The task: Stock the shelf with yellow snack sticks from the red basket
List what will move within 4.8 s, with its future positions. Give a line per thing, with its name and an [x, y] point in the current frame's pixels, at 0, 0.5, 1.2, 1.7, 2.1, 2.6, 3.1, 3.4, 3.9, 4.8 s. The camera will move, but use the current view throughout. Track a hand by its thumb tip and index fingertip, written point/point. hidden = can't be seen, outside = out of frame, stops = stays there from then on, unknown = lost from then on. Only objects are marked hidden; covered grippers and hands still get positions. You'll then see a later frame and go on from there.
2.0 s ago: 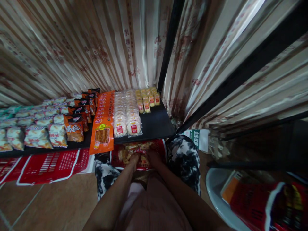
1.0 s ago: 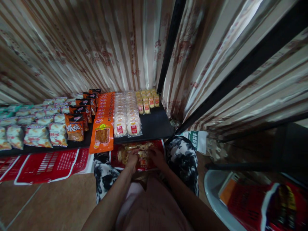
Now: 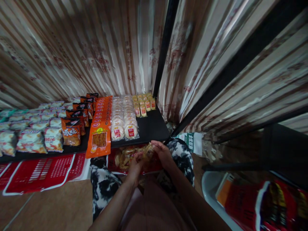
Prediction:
yellow snack stick pack with red label: [148, 151] [149, 150] [147, 150] [147, 155] [143, 166] [147, 173] [146, 171] [149, 170] [144, 165] [140, 156]
left hand: [147, 158]/[145, 153] [147, 157]/[145, 153] [143, 155]/[145, 154] [143, 161]/[142, 155] [139, 172]/[139, 166] [142, 181]/[141, 173] [143, 179]/[141, 171] [145, 177]/[145, 170] [139, 171]/[139, 166] [133, 157]/[132, 152]
right hand: [153, 145]/[151, 142] [155, 143]/[151, 140] [152, 147]/[150, 141] [151, 149]/[149, 144] [147, 160]/[146, 153] [149, 166]/[148, 158] [149, 165]/[149, 157] [152, 163]/[151, 155] [147, 157]/[146, 152] [146, 152]/[144, 148]

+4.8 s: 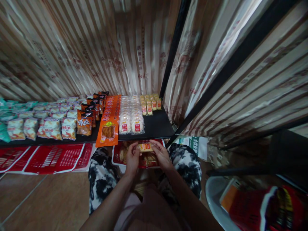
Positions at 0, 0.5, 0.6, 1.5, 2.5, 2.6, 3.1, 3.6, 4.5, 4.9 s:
yellow snack stick pack with red label: [145, 148] [144, 148] [144, 147] [152, 134] [157, 121] [157, 120] [159, 115] [158, 112] [156, 109] [155, 109]
left hand: [139, 147]/[138, 144] [140, 149]/[137, 145] [140, 148]/[137, 145] [148, 134]/[150, 133] [155, 126]/[156, 122] [155, 125]/[156, 121] [158, 121]/[159, 117] [160, 117]/[161, 114] [156, 118]/[156, 115] [156, 117]/[157, 115]
right hand: [151, 145]/[150, 141] [150, 147]/[148, 144] [150, 146]/[149, 144] [154, 136]/[155, 134] [159, 124]/[159, 120] [159, 123]/[159, 119] [161, 117]/[161, 114] [160, 114]/[161, 111] [158, 111]/[159, 109] [157, 112]/[159, 108]

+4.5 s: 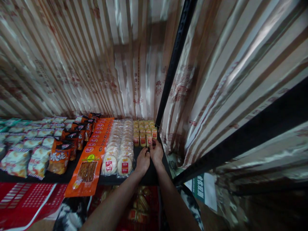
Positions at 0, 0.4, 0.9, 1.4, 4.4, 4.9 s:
left hand: [147, 153]/[149, 149] [147, 153]/[150, 148] [147, 153]/[148, 148] [145, 160]/[149, 156] unknown
right hand: [151, 144]/[153, 140] [150, 145]/[152, 139] [151, 143]/[152, 139] [151, 152]/[151, 146] unknown

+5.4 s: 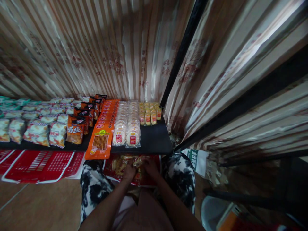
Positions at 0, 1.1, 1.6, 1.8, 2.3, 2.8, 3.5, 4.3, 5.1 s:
yellow snack stick pack with red label: [138, 162] [143, 162] [145, 161] [146, 160] [148, 158] [149, 159] [150, 155] [154, 151] [157, 138]
left hand: [134, 168]/[136, 162] [137, 164]/[138, 157] [140, 166]/[142, 154] [141, 166]/[143, 153] [146, 158]/[145, 151] [147, 153]/[145, 155] [145, 149]/[144, 152] [154, 157]/[152, 156] [154, 144]/[154, 138]
right hand: [143, 162]/[140, 161] [149, 165]/[146, 158] [151, 164]/[148, 159] [151, 162]/[148, 159] [154, 163]/[150, 159] [156, 159]/[151, 160] [158, 157]/[156, 152] [158, 147]/[159, 142] [158, 141]/[158, 136]

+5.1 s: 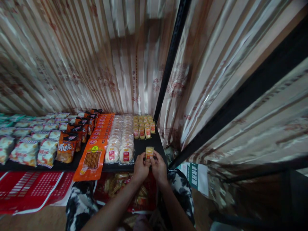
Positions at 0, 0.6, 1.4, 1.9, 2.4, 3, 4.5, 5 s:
yellow snack stick pack with red label: [150, 153] [155, 140] [155, 132] [154, 129] stops
left hand: [147, 161]/[147, 153] [152, 148]/[153, 142] [155, 136]/[156, 134] [157, 138]/[158, 133] [158, 141]/[160, 135] [148, 131]/[148, 125] [154, 115]/[156, 111] [159, 115]/[163, 114]
right hand: [151, 156]/[151, 151] [156, 142]/[157, 138] [157, 135]/[158, 130] unknown

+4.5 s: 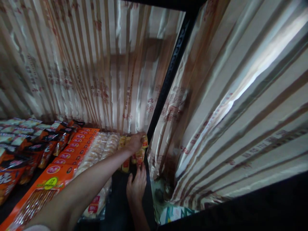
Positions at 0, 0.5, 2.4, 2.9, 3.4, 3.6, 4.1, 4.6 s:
yellow snack stick pack with red label: [144, 141] [149, 141] [145, 148] stops
left hand: [143, 139]/[147, 135] [149, 140]/[154, 139] [145, 142]/[148, 139] [143, 177]/[145, 159] [125, 181]/[130, 164] [125, 165]/[131, 154] [129, 163]/[134, 160] [131, 165]/[138, 163]
right hand: [134, 175]/[138, 164] [133, 175]/[138, 165] [132, 174]/[136, 164] [132, 175]/[136, 164] [130, 174]/[131, 163] [131, 174]/[132, 161] [131, 175]/[135, 161] [131, 174]/[137, 162]

